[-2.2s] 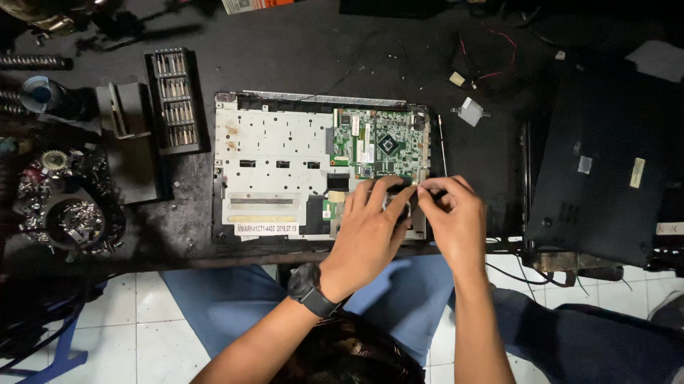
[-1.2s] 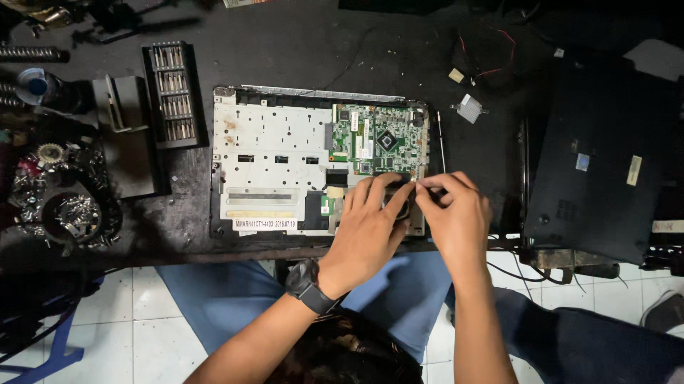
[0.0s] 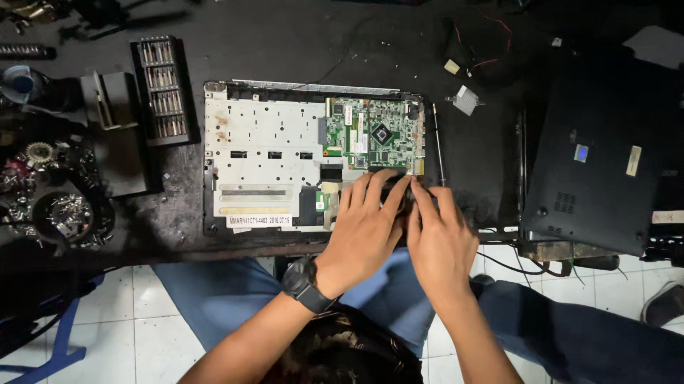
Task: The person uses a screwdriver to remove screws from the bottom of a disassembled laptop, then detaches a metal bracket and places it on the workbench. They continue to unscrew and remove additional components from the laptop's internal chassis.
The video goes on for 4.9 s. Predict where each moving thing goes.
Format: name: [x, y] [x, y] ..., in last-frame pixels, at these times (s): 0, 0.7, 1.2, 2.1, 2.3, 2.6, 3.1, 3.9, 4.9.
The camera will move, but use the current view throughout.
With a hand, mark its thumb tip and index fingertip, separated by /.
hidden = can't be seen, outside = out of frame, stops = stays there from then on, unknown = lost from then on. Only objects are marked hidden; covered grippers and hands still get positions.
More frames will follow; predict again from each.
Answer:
right hand: [419, 202]/[414, 189] [418, 208]/[412, 189] [417, 219]/[412, 182] [415, 216]/[412, 180] [417, 221]/[412, 180] [419, 220]/[415, 179] [424, 220]/[415, 184] stops

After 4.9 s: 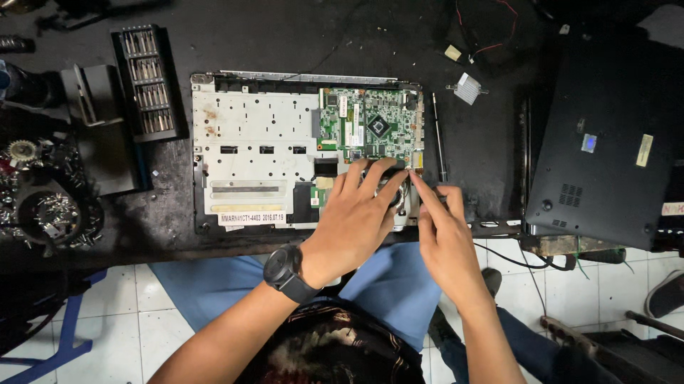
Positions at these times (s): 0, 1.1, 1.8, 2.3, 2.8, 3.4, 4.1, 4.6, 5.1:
left hand: [387, 209]/[403, 175] [394, 211]/[405, 172] [396, 207]/[402, 177] [399, 169]/[398, 166] [397, 168]/[400, 165] [379, 173]/[370, 165] [123, 267]/[135, 267] [140, 197]/[164, 224] [150, 191]/[173, 217]
right hand: [428, 215]/[412, 177] [418, 171]/[415, 161] [419, 170]/[418, 169] [422, 174]/[425, 166] [422, 176]/[424, 158] [434, 176]/[438, 168] [504, 219]/[490, 217] [475, 179]/[476, 168] [469, 170]/[468, 162]

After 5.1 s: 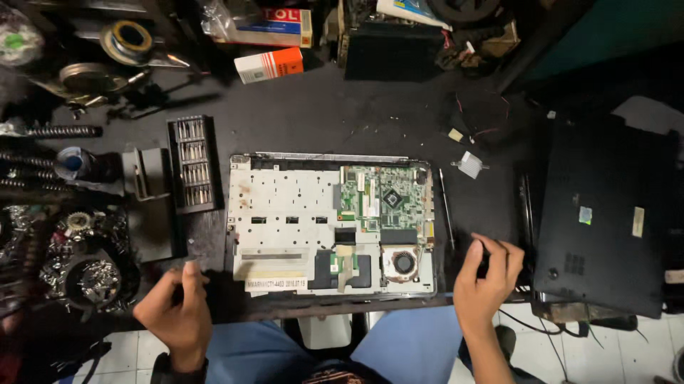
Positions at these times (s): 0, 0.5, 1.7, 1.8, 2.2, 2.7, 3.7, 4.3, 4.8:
black speaker bracket with yellowish tape and red wire: [461, 129] [461, 129] [466, 132] [464, 127] [457, 125] [422, 203] [252, 305] [359, 308] [433, 291]
black L-shaped speaker bracket: hidden hidden hidden hidden hidden hidden [210, 296] [308, 316] [276, 317]
left hand: [187, 261]/[204, 285] [186, 257]/[205, 283] [190, 260]/[205, 281] [184, 258]/[203, 282] [185, 259]/[202, 286] [190, 273]/[205, 291] [227, 315]/[226, 327] [335, 324]/[337, 334] [326, 337]/[338, 315]
right hand: [479, 243]/[477, 234] [478, 235]/[475, 228] [453, 136]/[462, 131] [452, 136]/[459, 125] [452, 135]/[457, 122] [416, 205]/[421, 207] [489, 301]/[485, 281] [371, 322]/[374, 293] [438, 302]/[437, 280]

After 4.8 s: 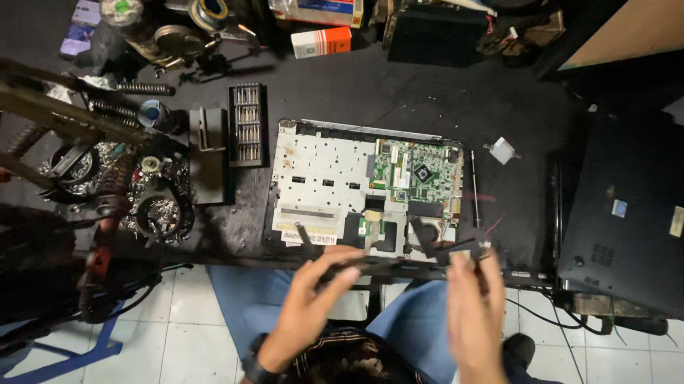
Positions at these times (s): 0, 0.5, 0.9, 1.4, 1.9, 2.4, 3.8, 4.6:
black speaker bracket with yellowish tape and red wire: [454, 253] [458, 253] [456, 255] [463, 297] [466, 282] [472, 254] [468, 243] [467, 246]
black L-shaped speaker bracket: [312, 251] [287, 229] [343, 238] [385, 241] [395, 237] [420, 208] [292, 223] [301, 228]
left hand: [353, 272]/[365, 257] [310, 249]/[332, 245] [392, 247]/[406, 222] [450, 274]/[458, 279] [447, 265]/[448, 256] [453, 234]/[450, 231] [334, 223]/[340, 212] [366, 230]/[376, 215]
right hand: [458, 260]/[459, 242] [458, 251]/[458, 238] [465, 257]/[462, 240] [472, 300]/[464, 282] [455, 285]/[463, 257] [460, 242]/[463, 228] [459, 229]/[460, 226] [453, 234]/[452, 228]

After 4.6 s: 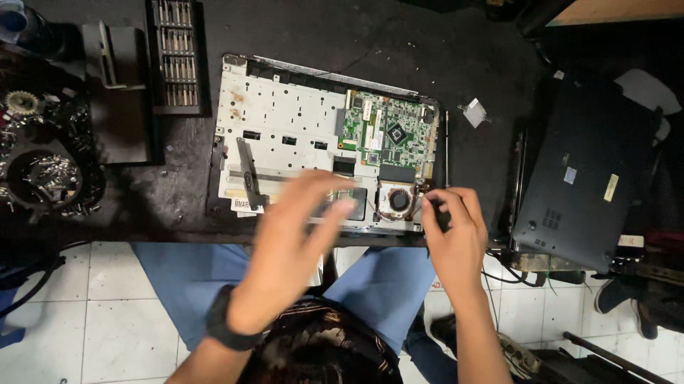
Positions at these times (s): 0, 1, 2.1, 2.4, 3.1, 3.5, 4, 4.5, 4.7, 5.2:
left hand: [349, 206]/[357, 187] [400, 212]/[408, 198] [397, 219]/[392, 202] [406, 207]/[415, 181] [403, 198]/[410, 179] [403, 202]/[409, 182] [407, 190]/[409, 180] [416, 185]/[415, 181] [418, 189]/[412, 185] [420, 194]/[414, 194]
right hand: [426, 204]/[426, 198] [436, 207]/[436, 197] [432, 207]/[432, 189] [435, 201]/[438, 191] [430, 200]/[436, 194] stops

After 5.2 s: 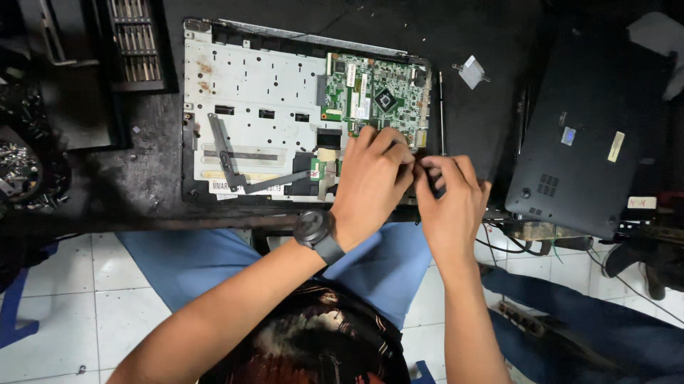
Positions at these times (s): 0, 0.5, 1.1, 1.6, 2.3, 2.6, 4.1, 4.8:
black speaker bracket with yellowish tape and red wire: [434, 183] [427, 182] [430, 179] [433, 180] [447, 172] [445, 174] [423, 186] [423, 184]
left hand: [412, 166]/[406, 166] [403, 175]/[400, 172] [402, 171]/[400, 171] [401, 169]/[400, 169] [367, 209]/[365, 182] [244, 252]/[244, 247] [348, 197]/[357, 202] [349, 199]/[360, 203]
right hand: [420, 171]/[424, 164] [421, 167]/[424, 165] [423, 169]/[427, 158] [424, 165]/[422, 162] [450, 182]/[459, 166] [435, 180]/[445, 163] [413, 189]/[428, 177] [416, 181]/[429, 167]

